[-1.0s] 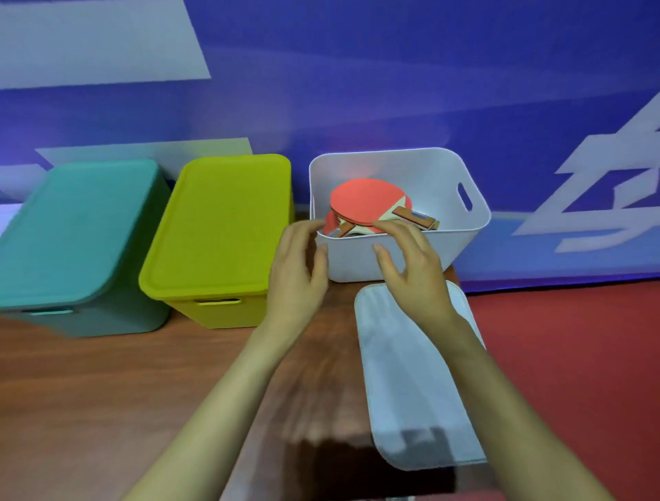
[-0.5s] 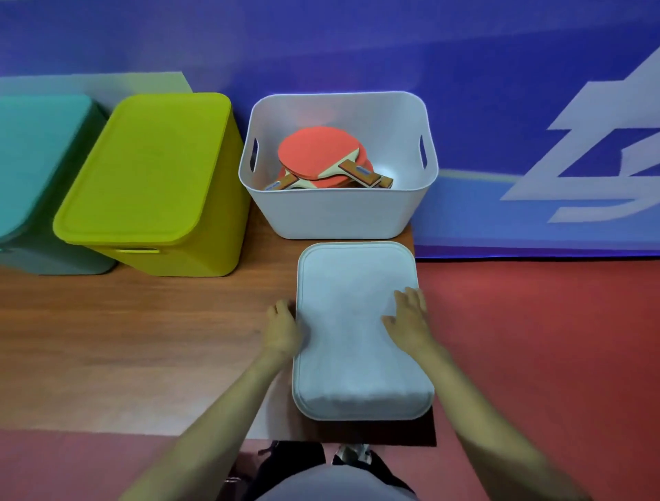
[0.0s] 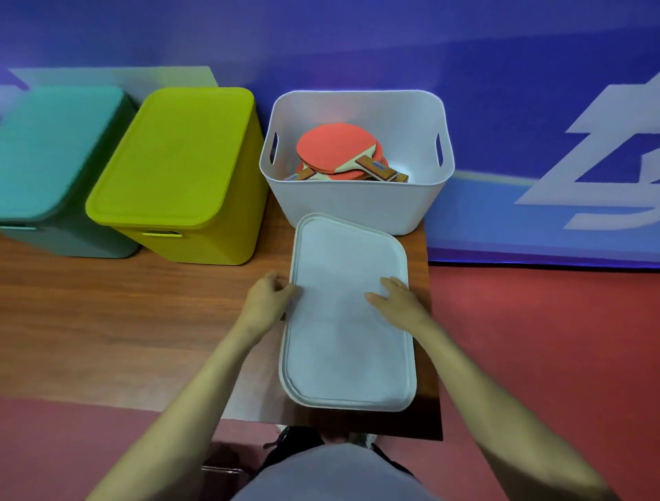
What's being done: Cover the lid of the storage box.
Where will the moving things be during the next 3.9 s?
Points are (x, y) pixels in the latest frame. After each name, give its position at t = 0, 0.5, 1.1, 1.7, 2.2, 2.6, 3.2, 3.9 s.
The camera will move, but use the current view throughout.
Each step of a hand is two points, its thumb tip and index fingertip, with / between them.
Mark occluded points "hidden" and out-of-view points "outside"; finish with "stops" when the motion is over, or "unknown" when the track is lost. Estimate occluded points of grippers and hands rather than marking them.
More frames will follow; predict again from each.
white plastic box lid: (348, 315) (340, 300) (401, 298) (359, 185) (358, 130) (352, 126) (355, 131) (355, 133)
left hand: (296, 288)/(294, 287) (351, 261)/(354, 240) (343, 237)/(321, 206) (258, 147)/(269, 141) (264, 83)/(269, 86) (288, 113)/(284, 111) (293, 122)/(276, 115) (304, 146)/(281, 123)
right hand: (367, 292)/(382, 276) (336, 216)/(347, 213) (409, 238)/(387, 201) (431, 170)/(481, 123) (445, 109)/(466, 105) (418, 112)/(439, 114) (421, 112)/(449, 103) (397, 134)/(421, 115)

